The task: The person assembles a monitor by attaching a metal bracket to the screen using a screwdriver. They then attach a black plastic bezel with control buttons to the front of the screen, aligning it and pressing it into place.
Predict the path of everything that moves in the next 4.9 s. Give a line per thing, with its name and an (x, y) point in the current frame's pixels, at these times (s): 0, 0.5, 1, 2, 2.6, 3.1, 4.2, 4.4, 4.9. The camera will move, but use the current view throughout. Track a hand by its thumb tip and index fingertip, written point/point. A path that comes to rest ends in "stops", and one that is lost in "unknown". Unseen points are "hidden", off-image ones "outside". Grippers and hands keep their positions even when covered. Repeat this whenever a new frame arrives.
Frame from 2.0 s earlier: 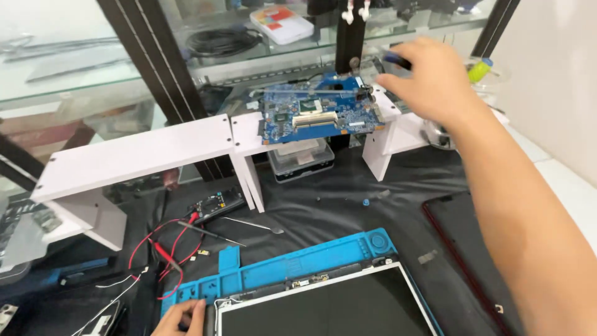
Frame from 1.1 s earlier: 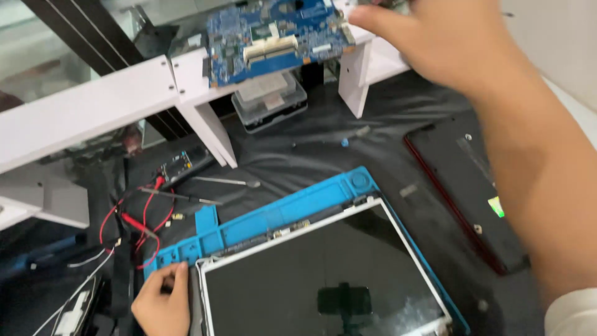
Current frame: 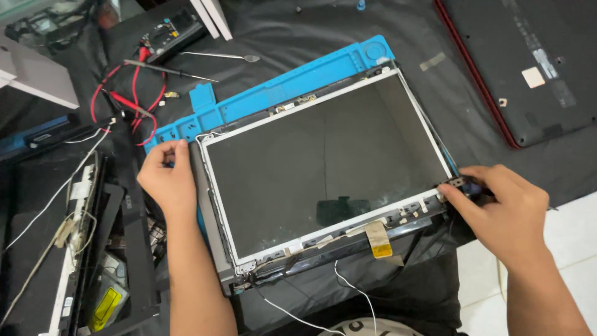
metal hinge bracket: (433, 133) (429, 125) (430, 126) (435, 127) (436, 133) (435, 134) (431, 127) (431, 127) (426, 122)
screwdriver with blue-capped black handle: (478, 189) (480, 193) (483, 197) (496, 195) (500, 195) (497, 196) (488, 184) (482, 181) (478, 171)
left hand: (181, 142)/(179, 144) (178, 138)/(176, 141) (178, 137)/(176, 140) (178, 136)/(176, 141) (177, 138)/(175, 141) (177, 138)/(175, 141) (178, 135)/(176, 138) (178, 133)/(176, 137) (199, 138)/(196, 135)
right hand: (446, 186)/(468, 172) (449, 192)/(462, 171) (458, 203)/(458, 174) (471, 201)/(469, 175) (474, 202)/(471, 175) (480, 202)/(471, 177) (457, 189)/(458, 172) (456, 186)/(455, 165) (450, 174)/(454, 163)

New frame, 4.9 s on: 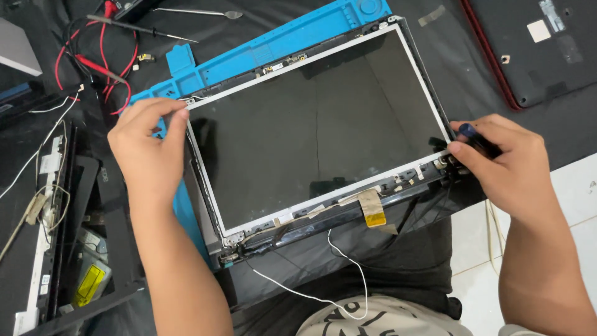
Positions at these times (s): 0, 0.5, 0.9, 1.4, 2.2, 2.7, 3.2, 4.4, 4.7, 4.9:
metal hinge bracket: (430, 89) (426, 89) (427, 95) (431, 91) (430, 88) (428, 88) (429, 89) (431, 104) (435, 103) (431, 97)
screwdriver with blue-capped black handle: (483, 143) (466, 128) (463, 132) (465, 131) (464, 124) (462, 117) (459, 119) (421, 31) (448, 53) (507, 155)
left hand: (181, 110)/(177, 107) (353, 135)/(351, 129) (389, 78)/(385, 75) (390, 68)/(387, 63) (391, 63)/(391, 58) (389, 63)/(390, 56) (389, 65)/(390, 56) (389, 66)/(390, 60) (390, 64)/(390, 60) (389, 63)/(390, 55)
right hand: (453, 146)/(458, 134) (443, 129)/(447, 121) (446, 131)/(448, 119) (448, 131)/(447, 109) (448, 121)/(449, 111) (442, 115)/(445, 107) (442, 116)/(441, 106) (414, 36)/(416, 37) (432, 72)/(438, 57) (467, 151)/(471, 130)

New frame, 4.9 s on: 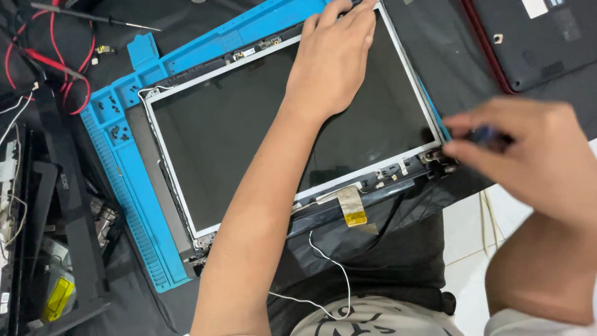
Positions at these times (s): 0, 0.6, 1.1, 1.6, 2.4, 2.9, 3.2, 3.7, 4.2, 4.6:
metal hinge bracket: (413, 77) (418, 82) (422, 84) (424, 85) (427, 87) (422, 87) (411, 64) (415, 80) (415, 78) (421, 89)
screwdriver with blue-capped black handle: (494, 138) (485, 156) (499, 223) (452, 233) (490, 208) (479, 228) (491, 227) (496, 211) (504, 235) (505, 209)
left hand: (367, 39)/(367, 30) (370, 42)/(371, 30) (373, 39)/(374, 28) (374, 39)/(376, 27) (377, 37)/(377, 28) (378, 42)/(387, 26) (454, 149)/(467, 137) (451, 160)/(446, 154) (446, 152)/(448, 146) (354, 144)/(370, 136)
right hand: (452, 135)/(456, 112) (447, 159)/(445, 147) (451, 200)/(463, 177) (425, 195)/(431, 188) (457, 183)/(470, 161) (437, 197)/(449, 179) (452, 193)/(457, 180) (456, 181)/(462, 174) (447, 207)/(449, 190) (461, 176)/(470, 161)

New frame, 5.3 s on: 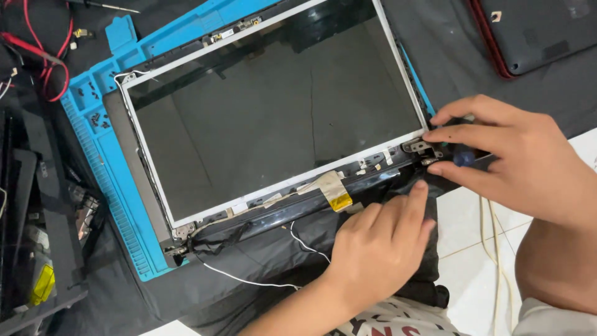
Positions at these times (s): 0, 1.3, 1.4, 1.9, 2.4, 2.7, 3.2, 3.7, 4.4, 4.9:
screwdriver with blue-capped black handle: (474, 159) (480, 150) (480, 153) (481, 157) (483, 150) (479, 150) (474, 143) (479, 147) (478, 145) (479, 131)
left hand: (431, 230)/(417, 188) (425, 218)/(417, 163) (424, 216)/(417, 164) (423, 212)/(417, 164) (419, 211)/(417, 163) (419, 212)/(419, 165) (418, 211)/(421, 166) (412, 206)/(422, 167) (405, 213)/(419, 177) (414, 197)/(419, 173)
right hand: (441, 170)/(432, 135) (440, 165)/(427, 137) (442, 165)/(426, 136) (445, 161)/(429, 134) (450, 158)/(443, 131) (450, 159)/(442, 130) (450, 151)/(434, 120) (443, 164)/(431, 125) (443, 161)/(435, 121) (445, 163)/(428, 112)

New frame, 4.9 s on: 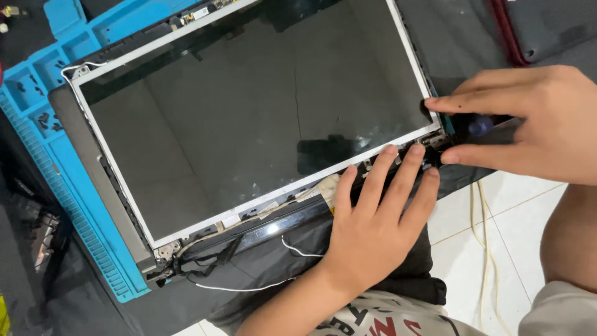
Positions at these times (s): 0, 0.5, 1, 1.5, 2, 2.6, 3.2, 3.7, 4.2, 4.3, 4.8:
metal hinge bracket: (419, 60) (419, 67) (419, 69) (423, 72) (424, 70) (419, 70) (414, 70) (411, 69) (411, 70) (412, 70) (407, 69)
screwdriver with blue-capped black handle: (491, 122) (488, 139) (489, 149) (510, 154) (508, 154) (506, 153) (485, 151) (476, 160) (466, 146) (466, 146) (433, 160)
left hand: (422, 196)/(428, 170) (417, 188)/(418, 168) (412, 186)/(417, 168) (411, 186)/(422, 161) (407, 181)/(416, 158) (414, 185)/(416, 170) (411, 169)/(413, 146) (405, 171)/(411, 153) (410, 174)/(411, 156) (410, 174)/(410, 157) (409, 177)/(409, 169)
right hand: (451, 157)/(434, 101) (453, 169)/(432, 115) (456, 165)/(443, 137) (464, 171)/(453, 134) (467, 165)/(456, 131) (466, 164)/(454, 130) (443, 159)/(443, 121) (439, 149)/(433, 124) (433, 144)/(429, 117) (433, 143)/(429, 117) (443, 157)/(426, 123)

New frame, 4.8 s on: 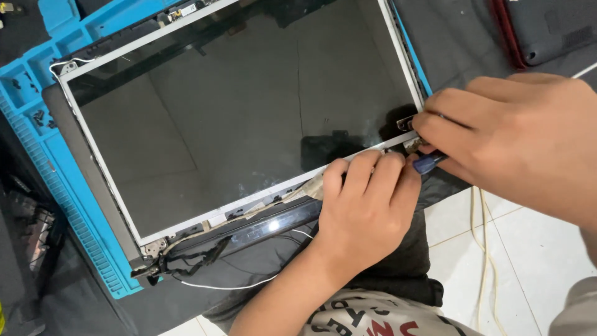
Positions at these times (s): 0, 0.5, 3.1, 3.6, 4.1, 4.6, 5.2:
screwdriver with blue-capped black handle: (435, 159) (423, 164) hidden hidden (579, 187) (479, 155) (482, 163)
left hand: (408, 176)/(408, 168) (410, 180)/(408, 174) (398, 176)/(405, 164) (401, 176)/(403, 163) (405, 174)/(406, 156) (410, 180)/(395, 144) (415, 181)/(398, 149)

